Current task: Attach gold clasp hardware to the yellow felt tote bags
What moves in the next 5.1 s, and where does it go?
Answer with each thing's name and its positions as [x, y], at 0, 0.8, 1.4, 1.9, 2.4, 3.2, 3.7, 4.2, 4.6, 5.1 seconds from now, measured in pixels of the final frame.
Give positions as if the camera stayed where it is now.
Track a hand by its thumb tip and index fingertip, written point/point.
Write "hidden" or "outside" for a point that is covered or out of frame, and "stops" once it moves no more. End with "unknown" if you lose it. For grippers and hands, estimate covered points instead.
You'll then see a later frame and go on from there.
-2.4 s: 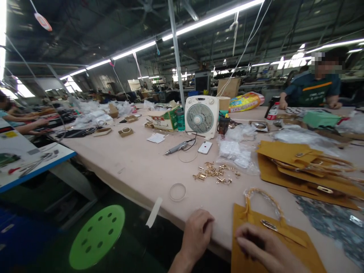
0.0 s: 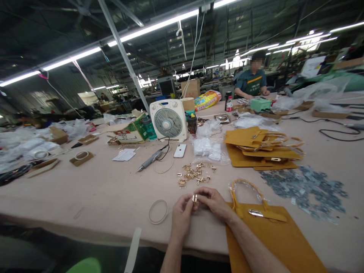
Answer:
yellow felt tote bag: [270, 243] [270, 243] [270, 243] [270, 243] [270, 243] [270, 243] [270, 243] [270, 246] [275, 252] [275, 251]
gold strap loop clasp: [195, 198] [196, 199] [203, 180] [239, 205] [251, 219] [258, 225] [264, 232] [270, 217] [267, 213] [242, 217]
gold strap loop clasp: [195, 205] [197, 204] [186, 191] [199, 192] stops
left hand: [193, 199]/[194, 198] [192, 200]/[193, 198] [193, 194]/[188, 189] [201, 200]/[199, 191] [235, 215]/[236, 209] [255, 233]/[259, 225] [264, 240]/[263, 231] [243, 222]/[237, 207] [240, 206]/[236, 211] [228, 203]/[229, 196]
right hand: [196, 197]/[194, 196] [197, 201]/[193, 199] [210, 186]/[206, 180] [239, 207]/[241, 207] [252, 219]/[252, 220] [260, 225]/[255, 219] [265, 231]/[260, 230] [272, 215]/[266, 210] [272, 210]/[267, 206] [246, 218]/[244, 216]

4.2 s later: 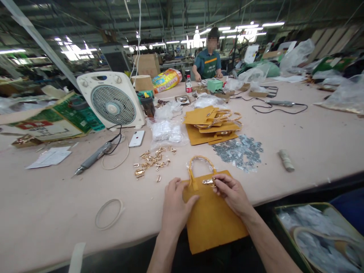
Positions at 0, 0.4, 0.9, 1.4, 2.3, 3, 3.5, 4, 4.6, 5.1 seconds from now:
yellow felt tote bag: [213, 209] [215, 213] [216, 212] [214, 211] [214, 210] [212, 212] [207, 202] [213, 208] [215, 212] [215, 212]
gold strap loop clasp: [215, 184] [213, 181] [193, 192] [191, 191] [188, 189] [184, 187] [171, 192] [179, 190] [187, 189] hidden
gold strap loop clasp: [159, 179] [159, 179] [159, 179] [159, 179] [159, 179] [159, 179] [159, 179] [188, 175] [233, 170] [232, 180]
left hand: [195, 195]/[190, 184] [191, 183]/[189, 187] [180, 183]/[184, 175] [180, 186]/[185, 178] [183, 185]/[187, 178] [188, 186]/[183, 177] [186, 188]/[185, 180] [182, 186]/[184, 182] [180, 180]/[176, 173] [207, 183]/[205, 178]
right hand: [216, 182]/[213, 179] [216, 178]/[213, 175] [196, 192]/[195, 190] [192, 193]/[193, 192] [189, 191]/[188, 191] [195, 187]/[194, 183] [157, 177]/[155, 177] [152, 177]/[153, 173] [234, 166]/[233, 163] [236, 178]/[233, 173]

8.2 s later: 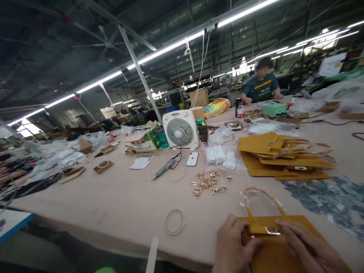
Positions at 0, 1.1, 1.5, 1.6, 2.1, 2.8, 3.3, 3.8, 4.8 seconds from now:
yellow felt tote bag: [284, 250] [299, 264] stops
thin roll of clear tape: [175, 221] [175, 221] [176, 223] [176, 221] [177, 219] [181, 223] [181, 224] [182, 219] [181, 223]
left hand: [257, 244]/[253, 230] [225, 230]/[230, 227] [174, 237]/[175, 221] [175, 239]/[176, 223] [183, 229]/[185, 221] [189, 228]/[195, 226] [192, 228]/[196, 229] [191, 217]/[187, 200] [229, 198]/[228, 201]
right hand: [280, 239]/[273, 226] [227, 215]/[223, 210] [193, 233]/[187, 221] [190, 231]/[185, 222] [190, 224]/[189, 224] [196, 230]/[192, 220] [197, 231]/[192, 232] [221, 227]/[221, 231] [255, 209]/[251, 209]

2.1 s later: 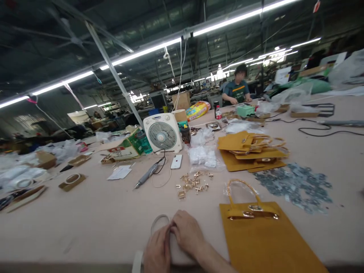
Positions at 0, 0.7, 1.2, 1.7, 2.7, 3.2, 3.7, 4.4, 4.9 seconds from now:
gold twist-lock clasp: hidden hidden hidden hidden [207, 196] [220, 201] stops
left hand: [166, 236]/[169, 226] [173, 233]/[179, 229] [175, 232]/[180, 232] [174, 221]/[169, 204] [208, 196]/[209, 198] [225, 204]/[219, 199] [226, 204]/[220, 202] [225, 205]/[221, 200] [220, 203]/[216, 197]
right hand: [173, 229]/[172, 229] [179, 233]/[174, 224] [180, 234]/[175, 237] [201, 225]/[201, 229] [229, 202]/[227, 203] [231, 202]/[228, 198] [229, 203]/[227, 204] [228, 204]/[226, 203] [234, 200]/[229, 196]

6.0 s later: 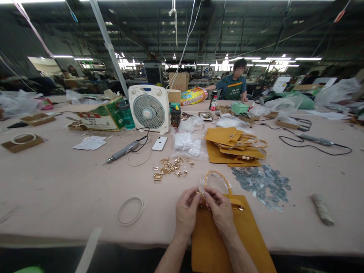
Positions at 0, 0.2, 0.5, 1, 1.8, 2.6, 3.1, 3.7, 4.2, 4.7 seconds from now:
gold twist-lock clasp: [200, 192] [201, 192] [199, 191] [201, 192] [211, 197] [207, 199] [207, 195] [205, 195] [208, 198] [211, 200]
left hand: [200, 195]/[198, 189] [200, 194]/[199, 189] [200, 195]/[200, 190] [200, 195]/[199, 189] [209, 203]/[208, 192] [206, 201]/[206, 193] [207, 201]/[205, 192] [204, 197]/[204, 192] [208, 199]/[211, 195] [210, 202]/[213, 197]
right hand: [204, 194]/[203, 190] [206, 194]/[204, 188] [205, 197]/[199, 191] [206, 194]/[201, 188] [213, 193]/[208, 196] [207, 199]/[203, 198] [210, 197]/[209, 199] [213, 199]/[209, 200] [215, 198]/[209, 198] [217, 198]/[213, 200]

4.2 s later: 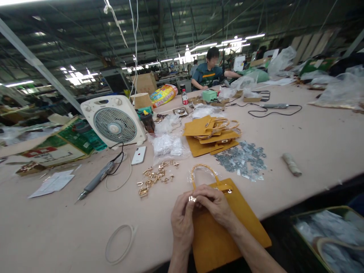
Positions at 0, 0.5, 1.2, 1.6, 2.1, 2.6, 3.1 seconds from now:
yellow felt tote bag: [225, 220] [225, 220] [225, 220] [221, 222] stops
gold twist-lock clasp: [192, 199] [195, 200] [200, 203] [222, 202] [217, 186] [217, 189] [214, 191]
left hand: [192, 200]/[195, 195] [195, 203]/[197, 196] [197, 205]/[199, 196] [203, 207]/[194, 193] [182, 193]/[186, 190] [192, 192]/[201, 193] [192, 193]/[202, 192]
right hand: [198, 198]/[193, 199] [200, 197]/[197, 200] [202, 196]/[197, 207] [221, 207]/[217, 200] [218, 186]/[216, 181] [220, 191]/[216, 188] [221, 195]/[213, 192]

